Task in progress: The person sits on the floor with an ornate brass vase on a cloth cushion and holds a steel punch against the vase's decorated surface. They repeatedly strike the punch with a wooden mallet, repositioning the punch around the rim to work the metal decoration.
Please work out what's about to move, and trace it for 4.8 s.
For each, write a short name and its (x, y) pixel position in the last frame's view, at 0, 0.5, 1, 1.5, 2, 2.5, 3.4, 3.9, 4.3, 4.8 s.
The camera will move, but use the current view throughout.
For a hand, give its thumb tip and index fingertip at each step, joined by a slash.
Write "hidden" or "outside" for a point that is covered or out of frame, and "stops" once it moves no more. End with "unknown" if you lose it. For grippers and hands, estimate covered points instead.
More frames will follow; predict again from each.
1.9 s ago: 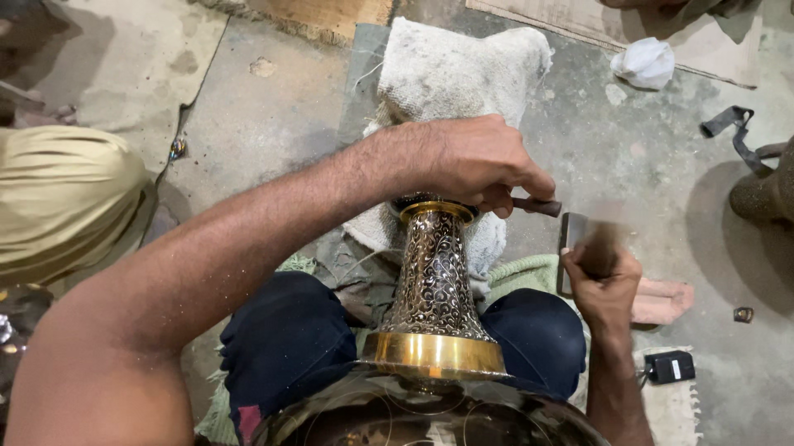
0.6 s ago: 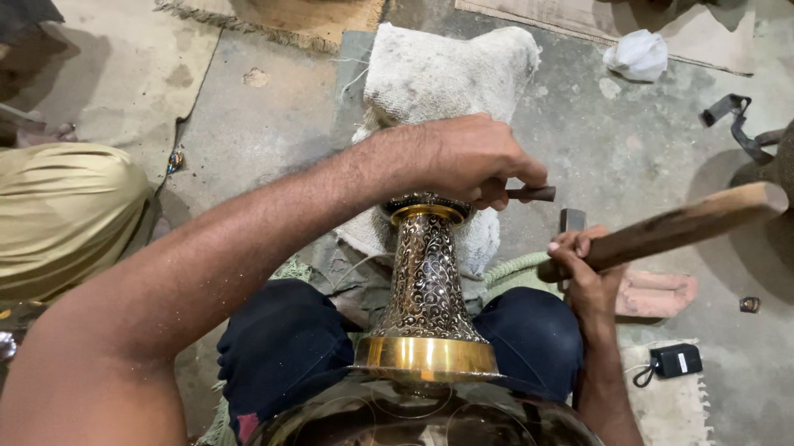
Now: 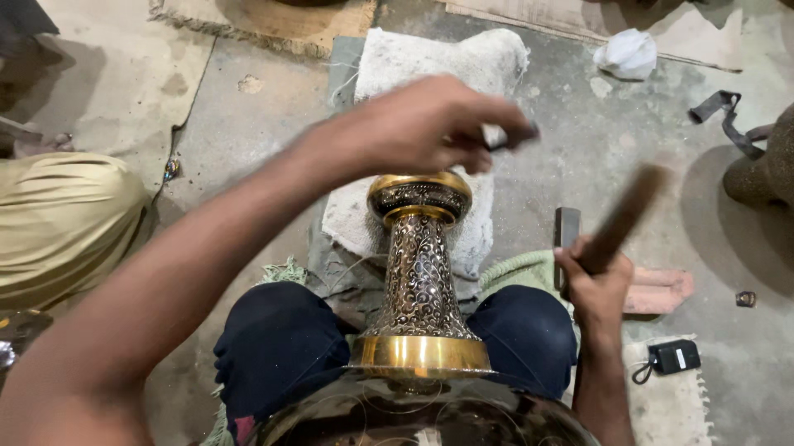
steel punch: (511, 139) (147, 340) (176, 401) (130, 421) (147, 418) (144, 317) (508, 200) stops
wooden stick mallet: (623, 221) (669, 369) (727, 415) (662, 415) (656, 432) (617, 408) (681, 285) (660, 241) (597, 247) (655, 253)
left hand: (483, 157)/(527, 138) (169, 357)/(151, 350) (174, 383)/(178, 357) (190, 404)/(172, 412) (150, 354)/(167, 333) (175, 286)/(169, 257) (502, 201)/(526, 194) (499, 209)/(529, 195) (499, 199)/(530, 197) (497, 198)/(526, 189)
right hand: (559, 253)/(575, 253) (725, 377)/(732, 369) (754, 426)/(755, 410) (722, 423)/(719, 404) (727, 436)/(716, 412) (670, 436)/(654, 412) (620, 295)/(643, 277) (591, 292)/(604, 285) (592, 284)/(603, 285) (587, 283)/(594, 286)

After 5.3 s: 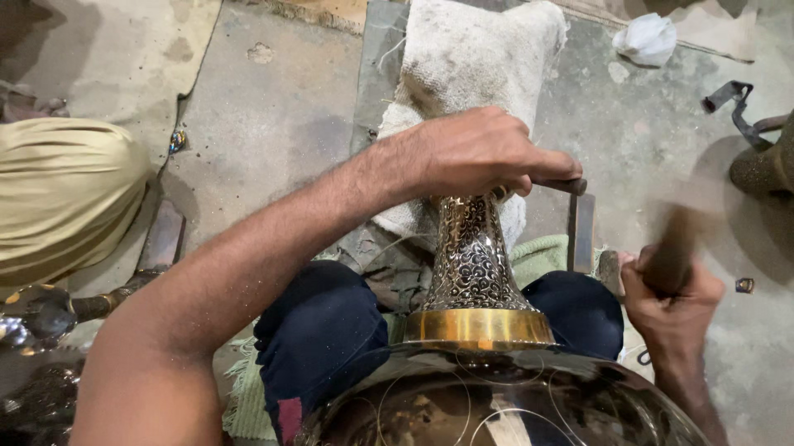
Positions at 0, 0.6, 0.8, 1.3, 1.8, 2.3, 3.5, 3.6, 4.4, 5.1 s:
steel punch: (553, 183) (545, 182) (544, 181) (540, 182) (532, 180) (515, 179) (485, 180) (490, 174) (551, 108) (554, 149)
wooden stick mallet: (676, 245) (622, 230) (628, 229) (695, 247) (661, 246) (621, 216) (647, 242) (569, 209) (685, 158) (642, 188)
left hand: (544, 175)/(574, 171) (534, 174)/(569, 168) (528, 183)/(565, 168) (520, 171)/(559, 166) (508, 166)/(549, 161) (499, 171)/(538, 158) (468, 189)/(494, 166) (465, 187)/(491, 166) (538, 143)/(576, 100) (533, 174)/(570, 142)
right hand: (625, 261)/(633, 259) (626, 264)/(643, 265) (624, 253)/(643, 253) (634, 268)/(650, 252) (620, 251)/(640, 249) (652, 254)/(670, 248) (657, 242)/(658, 223) (658, 230)/(655, 218) (625, 232)/(687, 194) (603, 249)/(636, 203)

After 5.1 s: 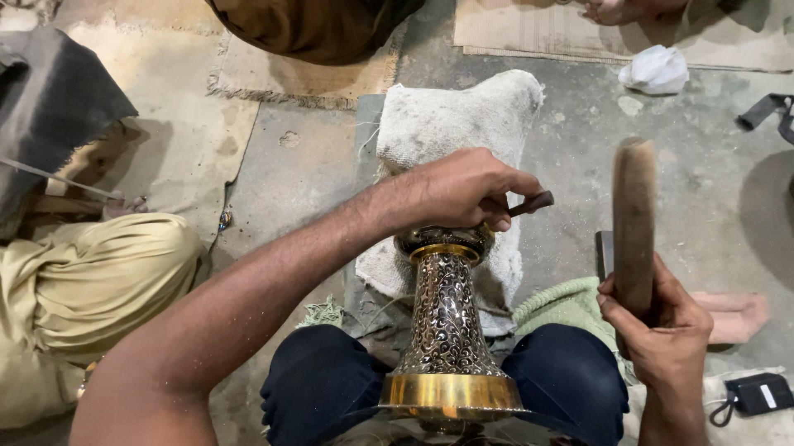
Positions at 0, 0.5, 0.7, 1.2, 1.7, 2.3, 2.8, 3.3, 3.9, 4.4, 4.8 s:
steel punch: (526, 206) (520, 206) (522, 205) (516, 201) (506, 201) (493, 199) (482, 199) (472, 199) (458, 200) (453, 198) (449, 200)
wooden stick mallet: (634, 232) (599, 241) (606, 240) (606, 237) (645, 224) (595, 235) (625, 214) (588, 214) (574, 202) (541, 198) (520, 191)
left hand: (509, 230)/(542, 198) (504, 220)/(536, 192) (504, 223)/(533, 190) (497, 217)/(526, 191) (489, 218)/(519, 190) (476, 219)/(508, 187) (465, 219)/(492, 186) (455, 214)/(482, 184) (449, 218)/(466, 189) (448, 215)/(460, 188) (441, 218)/(454, 191)
right hand: (604, 297)/(632, 247) (608, 296)/(637, 244) (615, 296)/(642, 243) (627, 287)/(647, 230) (631, 291)/(648, 237) (631, 278)/(642, 229) (626, 281)/(634, 227) (622, 260)/(638, 205) (605, 254)/(612, 200) (606, 236)/(594, 184) (594, 227)/(577, 176)

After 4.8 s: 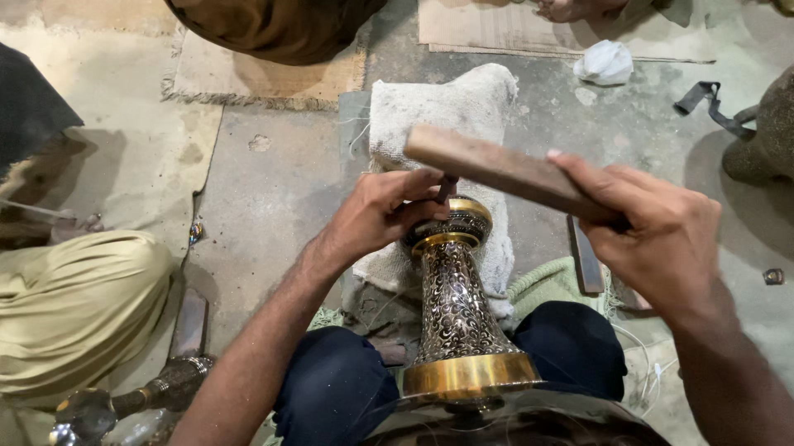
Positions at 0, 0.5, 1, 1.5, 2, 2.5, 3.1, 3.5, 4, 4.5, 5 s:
steel punch: (445, 190) (441, 193) (430, 196) (420, 199) (403, 198) (416, 198) (425, 211) (419, 215) (418, 214) (417, 213) (421, 208)
wooden stick mallet: (515, 175) (505, 151) (468, 164) (456, 173) (466, 181) (711, 295) (598, 205) (492, 204) (463, 212) (470, 188) (477, 198)
left hand: (438, 208)/(450, 179) (434, 211)/(448, 180) (428, 212)/(438, 189) (422, 214)/(429, 195) (410, 203)/(414, 191) (425, 217)/(431, 190) (427, 224)/(437, 199) (423, 225)/(425, 215) (424, 223)/(427, 209) (421, 223)/(428, 210) (414, 224)/(425, 208)
right hand: (585, 204)/(570, 156) (566, 194)/(543, 157) (549, 188)/(520, 146) (535, 193)/(503, 154) (547, 201)/(525, 164) (617, 323)/(631, 302) (618, 300)/(633, 249) (583, 270)/(579, 217) (550, 247)/(544, 203) (560, 239)/(559, 212) (564, 224)/(562, 211)

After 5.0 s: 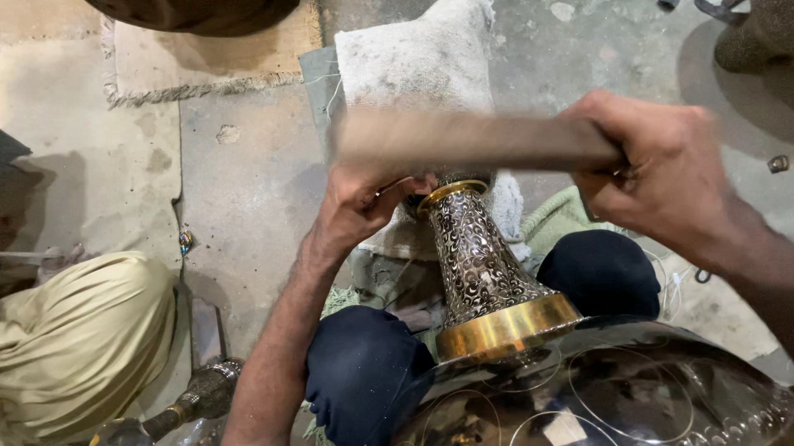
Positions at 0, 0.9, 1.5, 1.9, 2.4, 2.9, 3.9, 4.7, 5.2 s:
steel punch: (419, 165) (425, 152) (425, 169) (431, 159) hidden hidden (437, 147) (458, 150) hidden
wooden stick mallet: (478, 141) (507, 99) (480, 140) (482, 90) (469, 151) (470, 145) (488, 116) (532, 90) (513, 138)
left hand: (414, 184)/(422, 164) (424, 172)/(437, 141) (428, 170)/(439, 152) (434, 171)/(442, 143) (419, 175)/(427, 156) (413, 180)/(424, 162) (434, 162)/(452, 130) (453, 168)/(466, 134) (449, 176)/(457, 158)
right hand: (580, 149)/(575, 135) (625, 125)/(615, 105) (591, 144)/(587, 130) (574, 158)/(575, 145) (583, 142)/(579, 132) (583, 139)/(579, 136) (599, 143)/(597, 125) (588, 175)/(588, 108) (589, 185)/(596, 124)

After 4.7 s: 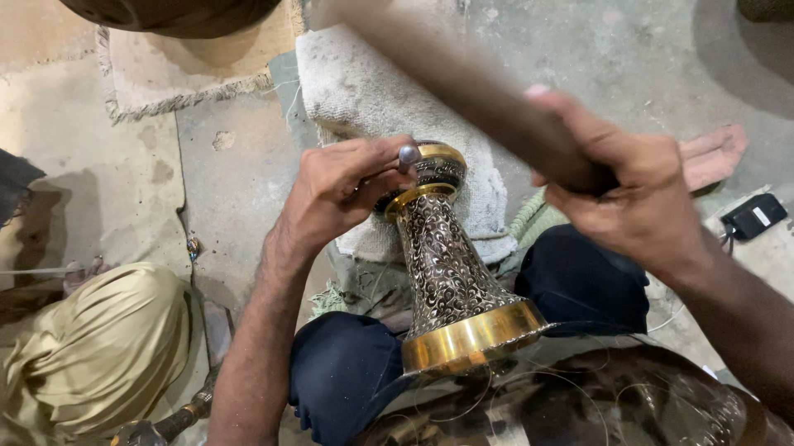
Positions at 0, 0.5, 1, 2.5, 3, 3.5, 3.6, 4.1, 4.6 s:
steel punch: (407, 160) hidden hidden (380, 116) (447, 160) (441, 156) (443, 156) (432, 165) (445, 161)
wooden stick mallet: (474, 93) (457, 146) (451, 153) (555, 92) (578, 92) (523, 137) (557, 109) (494, 147) (597, 105)
left hand: (405, 177)/(412, 143) (406, 183)/(412, 165) (401, 182)/(407, 171) (393, 145)/(395, 110) (430, 180)/(452, 142) (432, 183)/(446, 139) (431, 183)/(446, 141) (431, 184)/(452, 143) (428, 179)/(443, 155)
right hand: (544, 176)/(529, 111) (542, 187)/(533, 130) (556, 170)/(538, 126) (573, 185)/(591, 120) (587, 206)/(603, 163) (571, 198)/(566, 173) (564, 194)/(565, 171) (554, 193)/(559, 175) (556, 181)/(562, 163)

